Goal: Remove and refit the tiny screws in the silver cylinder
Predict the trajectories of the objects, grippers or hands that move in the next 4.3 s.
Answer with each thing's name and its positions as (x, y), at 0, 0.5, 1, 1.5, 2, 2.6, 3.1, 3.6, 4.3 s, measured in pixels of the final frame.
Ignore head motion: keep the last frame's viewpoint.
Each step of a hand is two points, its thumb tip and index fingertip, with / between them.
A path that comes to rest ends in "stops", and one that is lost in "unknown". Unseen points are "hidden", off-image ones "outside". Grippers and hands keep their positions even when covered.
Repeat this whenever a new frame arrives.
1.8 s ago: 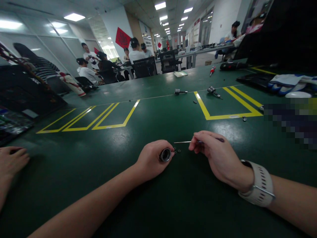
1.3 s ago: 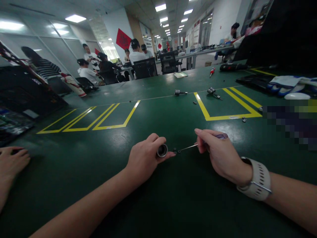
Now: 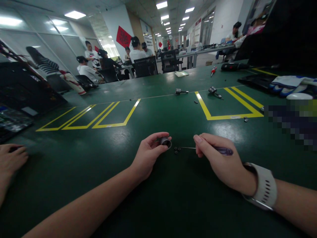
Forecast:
purple-handled screwdriver: (208, 149) (207, 145) (206, 165) (194, 167) (194, 170) (201, 151) (203, 161) (193, 168) (193, 172)
tiny dark ring-shaped screw: (179, 149) (185, 156) hidden hidden hidden hidden hidden hidden hidden
right hand: (194, 138)/(199, 157) (189, 138)/(199, 157) (190, 158)/(194, 172) (180, 164)/(180, 170) (181, 167)/(182, 172) (188, 141)/(194, 160) (189, 151)/(195, 170) (180, 168)/(179, 172) (180, 172)/(180, 177)

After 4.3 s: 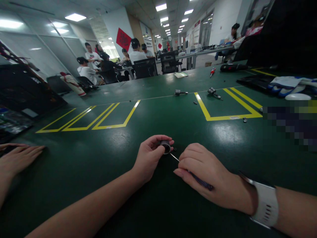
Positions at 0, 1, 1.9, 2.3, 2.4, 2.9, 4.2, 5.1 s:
silver cylinder: (165, 147) (167, 144) (169, 147) (169, 148) (169, 148) (170, 148) (170, 149) (171, 156)
purple-handled screwdriver: (192, 173) (206, 151) (197, 166) (197, 171) (197, 170) (204, 176) (206, 161) (213, 179)
left hand: (168, 147)/(170, 139) (168, 147)/(168, 136) (171, 147)/(171, 139) (171, 147)/(172, 140) (171, 147)/(172, 140) (170, 149)/(171, 140) (171, 149)/(171, 139) (174, 155)/(174, 146)
right hand: (180, 173)/(180, 178) (188, 142)/(198, 162) (185, 164)/(183, 171) (183, 167)/(183, 172) (183, 166)/(182, 171) (188, 169)/(193, 181) (185, 153)/(200, 174) (196, 167)/(196, 185)

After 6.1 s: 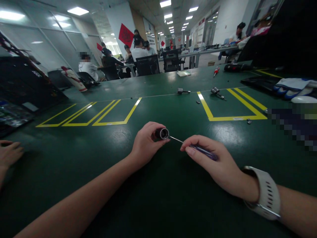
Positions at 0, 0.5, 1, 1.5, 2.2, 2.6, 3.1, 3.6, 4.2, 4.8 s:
silver cylinder: (162, 134) (163, 139) (173, 139) (167, 132) (168, 135) (168, 135) (169, 137) (168, 134) stops
purple-handled screwdriver: (195, 148) (190, 149) (198, 140) (192, 133) (191, 133) (189, 133) (191, 134) (191, 134) (194, 139) (193, 142)
left hand: (169, 140)/(167, 131) (171, 143)/(167, 137) (173, 137)/(174, 138) (171, 132)/(171, 134) (172, 135)/(172, 136) (171, 136)/(172, 137) (171, 137)/(173, 138) (171, 135)/(171, 136) (172, 134)/(171, 135) (175, 135)/(172, 135)
right hand: (187, 150)/(183, 152) (182, 149)/(177, 152) (187, 139)/(183, 145) (191, 131)/(183, 135) (190, 131)/(182, 135) (190, 129)/(184, 135) (189, 131)/(183, 137) (192, 129)/(187, 135) (189, 139)/(181, 140) (187, 142)/(180, 144)

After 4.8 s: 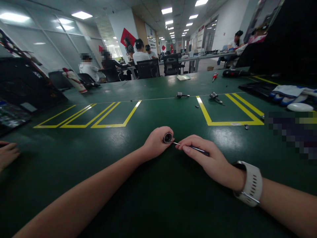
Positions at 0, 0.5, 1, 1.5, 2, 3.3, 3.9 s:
purple-handled screwdriver: (192, 148) (189, 143) (191, 143) (189, 140) (188, 140) (195, 141) (194, 146)
right hand: (185, 147)/(178, 149) (188, 140)/(182, 145) (187, 141)/(180, 145) (189, 138)/(183, 141) (190, 136)/(185, 141) (197, 136)/(193, 143) (186, 145)/(179, 147)

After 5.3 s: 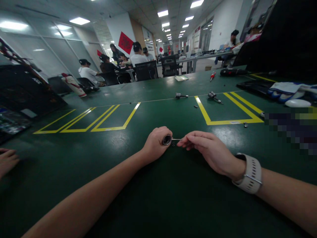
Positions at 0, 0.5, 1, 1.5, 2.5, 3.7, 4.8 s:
silver cylinder: (166, 140) (166, 140) (166, 139) (164, 136) (150, 125) (176, 170) (182, 180)
purple-handled screwdriver: (188, 141) (188, 142) (187, 141) (192, 137) (172, 183) (230, 180) outside
left hand: (170, 139)/(170, 142) (169, 139)/(170, 141) (167, 138)/(169, 140) (165, 135)/(166, 138) (159, 125)/(154, 123) (179, 179)/(180, 159) (187, 189)/(188, 168)
right hand: (187, 137)/(181, 143) (187, 138)/(180, 144) (187, 137)/(182, 143) (194, 133)/(190, 139) (174, 189)/(163, 188) (221, 175)/(226, 197) outside/(206, 228)

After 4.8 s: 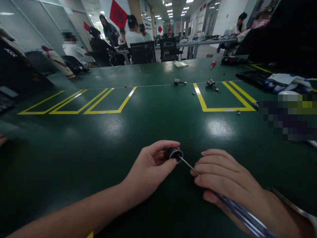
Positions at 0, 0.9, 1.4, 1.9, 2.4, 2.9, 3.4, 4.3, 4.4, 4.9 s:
purple-handled screwdriver: (224, 199) (231, 204) (223, 153) (236, 200) (222, 204) (216, 207) (217, 210) (226, 159) (226, 160) (228, 193)
left hand: (179, 162)/(181, 145) (176, 158)/(181, 149) (172, 156)/(176, 142) (173, 158)/(176, 142) (178, 165)/(182, 147) (178, 161)/(184, 151) (179, 159)/(184, 151) (177, 158)/(181, 147) (176, 158)/(181, 146) (176, 158)/(174, 144)
right hand: (205, 196)/(193, 188) (207, 195)/(200, 196) (211, 149)/(212, 167) (212, 196)/(206, 198) (200, 200)/(191, 192) (199, 200)/(187, 194) (198, 198)/(190, 196) (215, 159)/(217, 179) (213, 160)/(216, 180) (209, 190)/(210, 200)

